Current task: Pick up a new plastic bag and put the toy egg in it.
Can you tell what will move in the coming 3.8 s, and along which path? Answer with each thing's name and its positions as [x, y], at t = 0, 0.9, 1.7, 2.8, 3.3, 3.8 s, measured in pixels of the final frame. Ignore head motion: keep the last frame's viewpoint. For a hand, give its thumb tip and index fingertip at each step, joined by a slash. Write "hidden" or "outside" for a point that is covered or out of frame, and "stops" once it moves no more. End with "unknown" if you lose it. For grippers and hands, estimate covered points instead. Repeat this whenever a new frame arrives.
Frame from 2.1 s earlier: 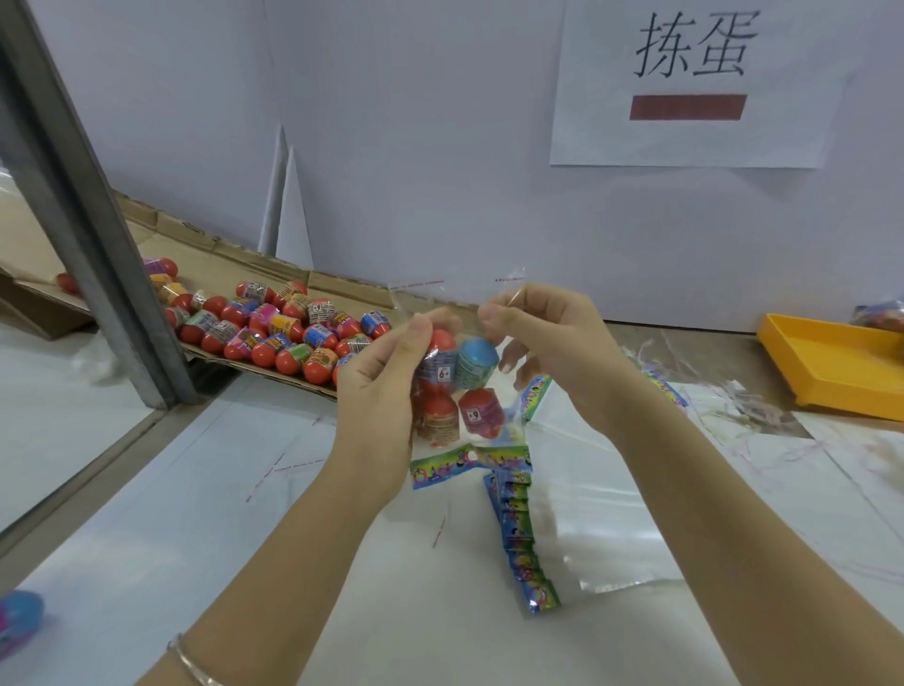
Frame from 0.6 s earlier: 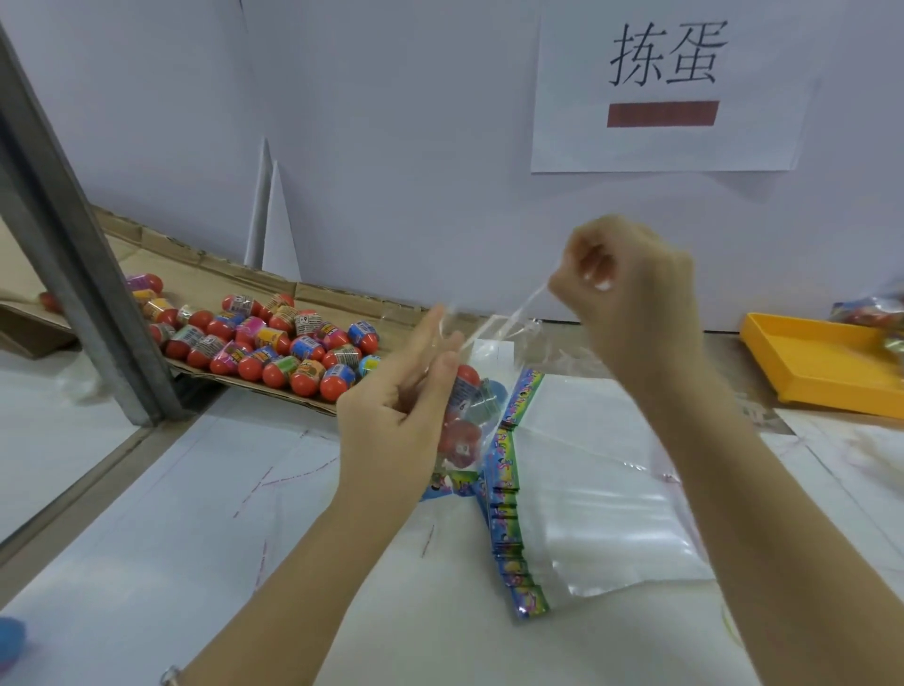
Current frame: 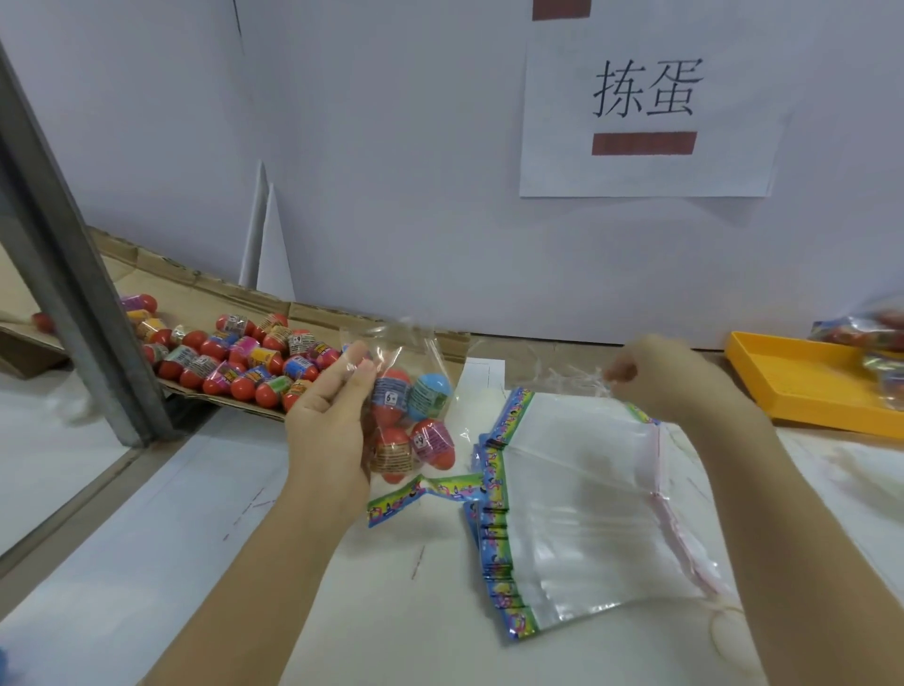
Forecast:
clear bag filled with four toy eggs: [411, 424] [434, 422] [457, 419] [458, 425] [470, 419] [473, 416]
left hand: [371, 362]/[368, 338] [398, 359]/[421, 358] [394, 368]/[400, 361] [388, 367]/[412, 381] [392, 379]/[417, 405] [455, 399]/[417, 356]
right hand: [625, 387]/[607, 384] [444, 354]/[447, 361] [489, 365]/[482, 352] [515, 362]/[511, 354] [512, 358]/[524, 355] [518, 358]/[526, 357]

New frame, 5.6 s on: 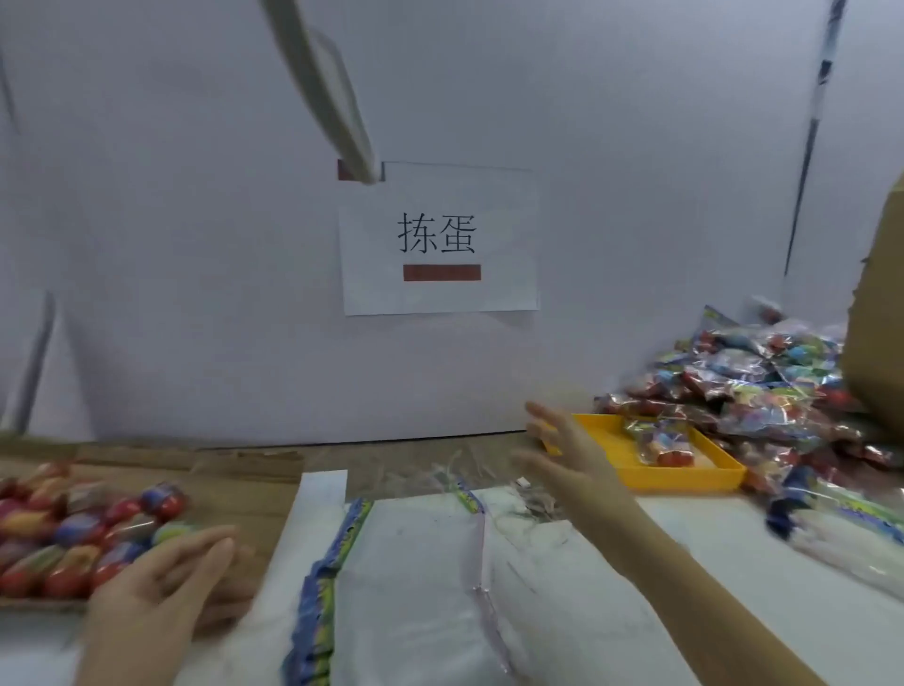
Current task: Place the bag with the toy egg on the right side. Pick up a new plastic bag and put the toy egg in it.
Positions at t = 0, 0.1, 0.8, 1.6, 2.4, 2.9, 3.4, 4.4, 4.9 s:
clear plastic bag with colorful header: [417, 629] [417, 629] [269, 580] [310, 630] [308, 601] [301, 597] [305, 589] [280, 536] [199, 543]
blue toy egg with green-yellow label: [172, 535] [172, 535] [172, 535] [172, 535] [172, 535] [172, 535] [172, 535] [172, 535] [226, 497]

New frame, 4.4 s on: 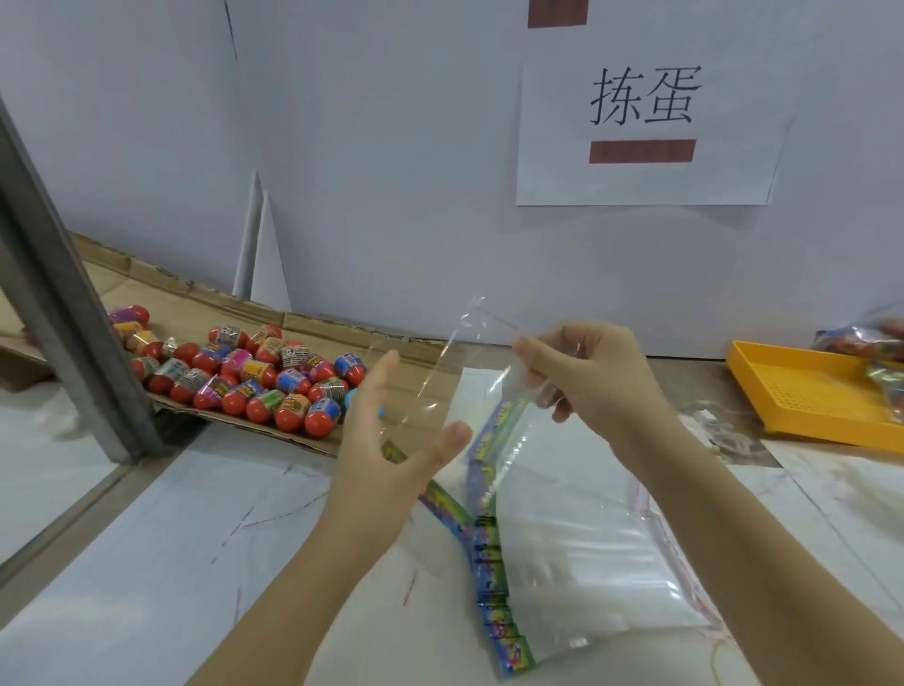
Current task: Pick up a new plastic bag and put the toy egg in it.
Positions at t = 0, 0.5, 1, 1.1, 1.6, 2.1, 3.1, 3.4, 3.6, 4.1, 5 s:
clear plastic bag with colorful header: [459, 417] [389, 409] [382, 432] [387, 425] [422, 425] [430, 436] [433, 450] [439, 453] [437, 457] [427, 419] [285, 369]
blue toy egg with green-yellow label: [355, 402] [402, 376] [451, 348] [462, 342] [445, 370] [430, 388] [450, 367] [435, 395] [439, 443] [401, 403] [279, 394]
left hand: [473, 430]/[414, 349] [362, 384]/[375, 369] [398, 414]/[400, 376] [400, 411]/[395, 372] [443, 437]/[416, 357] [456, 442]/[373, 326] [422, 411]/[429, 409] [424, 412]/[437, 411] [431, 407]/[437, 407] [416, 391]/[347, 323] [268, 344]/[288, 342]
right hand: [512, 344]/[519, 365] [467, 368]/[453, 365] [392, 401]/[383, 398] [451, 348]/[442, 320] [433, 363]/[440, 362] [427, 361]/[431, 366] [453, 344]/[447, 356] [440, 368]/[418, 371] [423, 372]/[398, 360] [414, 390]/[421, 382] [326, 437]/[328, 403]

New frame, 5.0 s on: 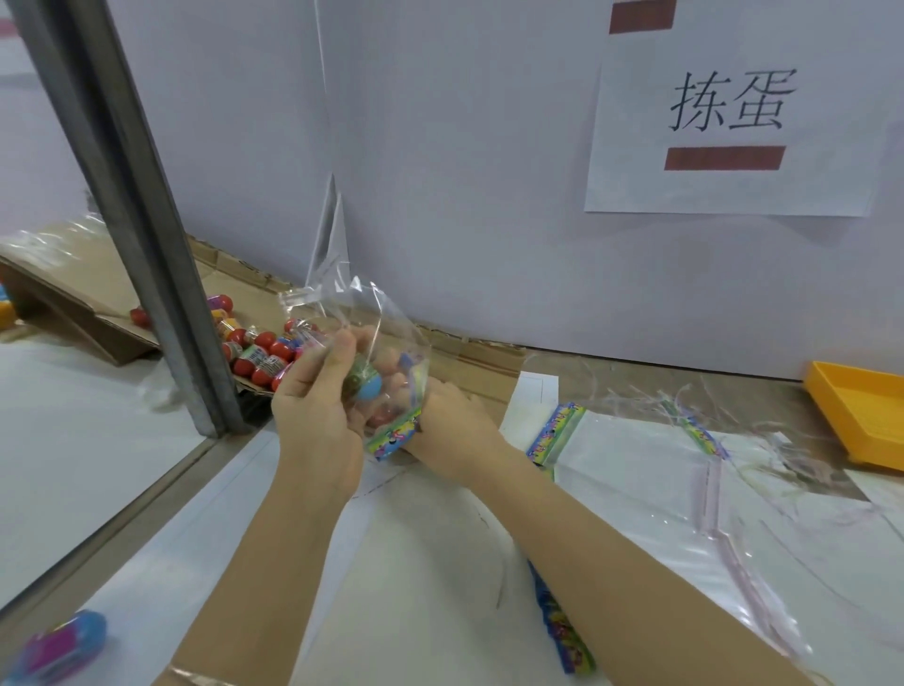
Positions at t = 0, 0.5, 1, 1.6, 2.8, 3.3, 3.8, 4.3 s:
clear plastic bag with colorful header: [367, 361] [451, 404] [485, 422] [491, 426] [500, 429] [495, 424] [518, 400] [481, 384]
blue toy egg with green-yellow label: [363, 383] [442, 436] [473, 460] [477, 458] [486, 464] [483, 462] [496, 435] [462, 429]
red toy egg with dark blue label: hidden [564, 316] [517, 326] [520, 349] [509, 387] [489, 425] [530, 410] [514, 376]
left hand: [352, 336]/[372, 336] [463, 382]/[457, 371] [506, 421]/[496, 385] [493, 394]/[450, 332] [479, 390]/[503, 390] [472, 387]/[483, 381] [528, 452]/[504, 387] [523, 425]/[497, 383]
right hand: [389, 427]/[391, 396] [560, 321]/[562, 291] [493, 325]/[500, 304] [504, 316]/[507, 314] [485, 359]/[493, 362] [472, 419]/[475, 343] [481, 394]/[486, 363] [489, 412]/[477, 360]

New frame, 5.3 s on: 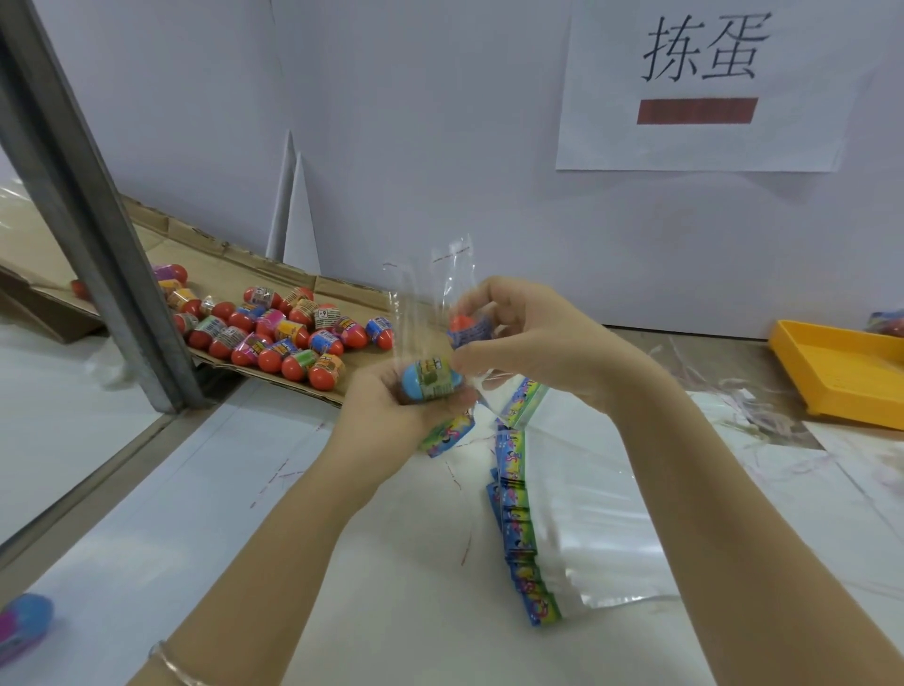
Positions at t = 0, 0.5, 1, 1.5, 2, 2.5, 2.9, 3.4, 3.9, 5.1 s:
clear plastic bag with colorful header: [438, 347] [449, 348] [460, 339] [444, 341] [446, 341] [438, 356] [416, 349] [320, 319] [395, 335] [480, 427]
blue toy egg with green-yellow label: [429, 379] [429, 358] [435, 343] [434, 321] [435, 318] [433, 387] [413, 370] [305, 337] [373, 364] [460, 449]
red toy egg with dark blue label: [469, 332] [477, 330] [485, 368] [479, 371] [474, 359] [469, 370] [449, 371] [359, 335] [413, 359] [496, 451]
red toy egg with brown label: hidden hidden hidden hidden hidden hidden hidden [417, 405] [484, 402] [463, 365]
left hand: [478, 396]/[470, 374] [469, 377]/[466, 351] [453, 360]/[458, 345] [408, 318]/[437, 326] [395, 330]/[430, 328] [433, 356]/[448, 337] [432, 356]/[441, 348] [348, 330]/[333, 304] [430, 383]/[399, 309] [492, 392]/[500, 380]
right hand: [454, 366]/[449, 330] [451, 354]/[455, 328] [459, 329]/[467, 301] [439, 355]/[437, 342] [428, 315]/[430, 323] [423, 317]/[427, 313] [427, 345]/[436, 335] [411, 381]/[380, 358] [455, 413]/[445, 398] [466, 354]/[464, 354]

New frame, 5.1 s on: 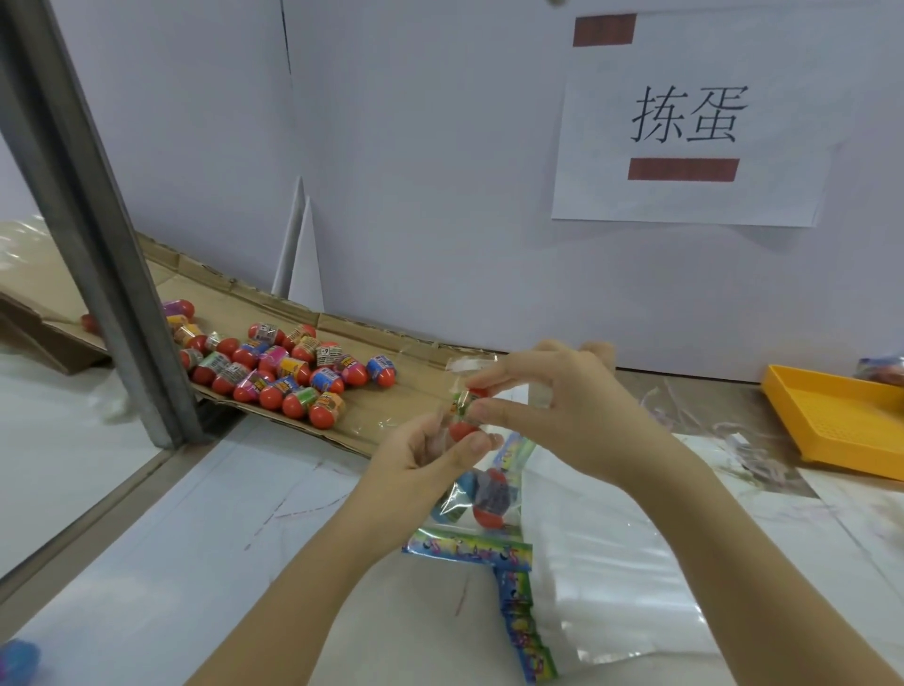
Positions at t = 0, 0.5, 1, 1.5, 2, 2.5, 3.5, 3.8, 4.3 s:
clear plastic bag with colorful header: [476, 474] [438, 438] [412, 416] [435, 435] [444, 437] [454, 436] [478, 445] [478, 444] [487, 465]
blue toy egg with green-yellow label: [456, 495] [417, 474] [392, 448] [416, 472] [423, 477] [430, 477] [457, 475] [454, 472] [467, 489]
red toy egg with dark blue label: [492, 498] [456, 467] [427, 443] [452, 472] [460, 477] [464, 480] [502, 475] [498, 473] [506, 501]
red toy egg with brown label: [460, 412] [415, 446] [384, 414] [412, 417] [427, 420] [434, 421] [464, 418] [457, 426] [483, 442]
red toy egg with blue-orange label: [381, 371] [381, 371] [402, 356] [442, 327] [456, 360] [475, 419] [503, 417] [500, 424] [509, 458]
left hand: [489, 439]/[497, 425] [432, 404]/[454, 395] [398, 380]/[411, 355] [455, 428]/[444, 387] [467, 444]/[451, 386] [471, 442]/[459, 382] [497, 442]/[481, 406] [453, 406]/[475, 398] [478, 409]/[485, 358]
right hand: [464, 401]/[462, 401] [502, 305]/[481, 291] [394, 355]/[386, 361] [436, 327]/[439, 313] [442, 349]/[444, 345] [446, 364]/[475, 403] [494, 394]/[490, 396] [492, 390]/[490, 384] [495, 376]/[477, 363]

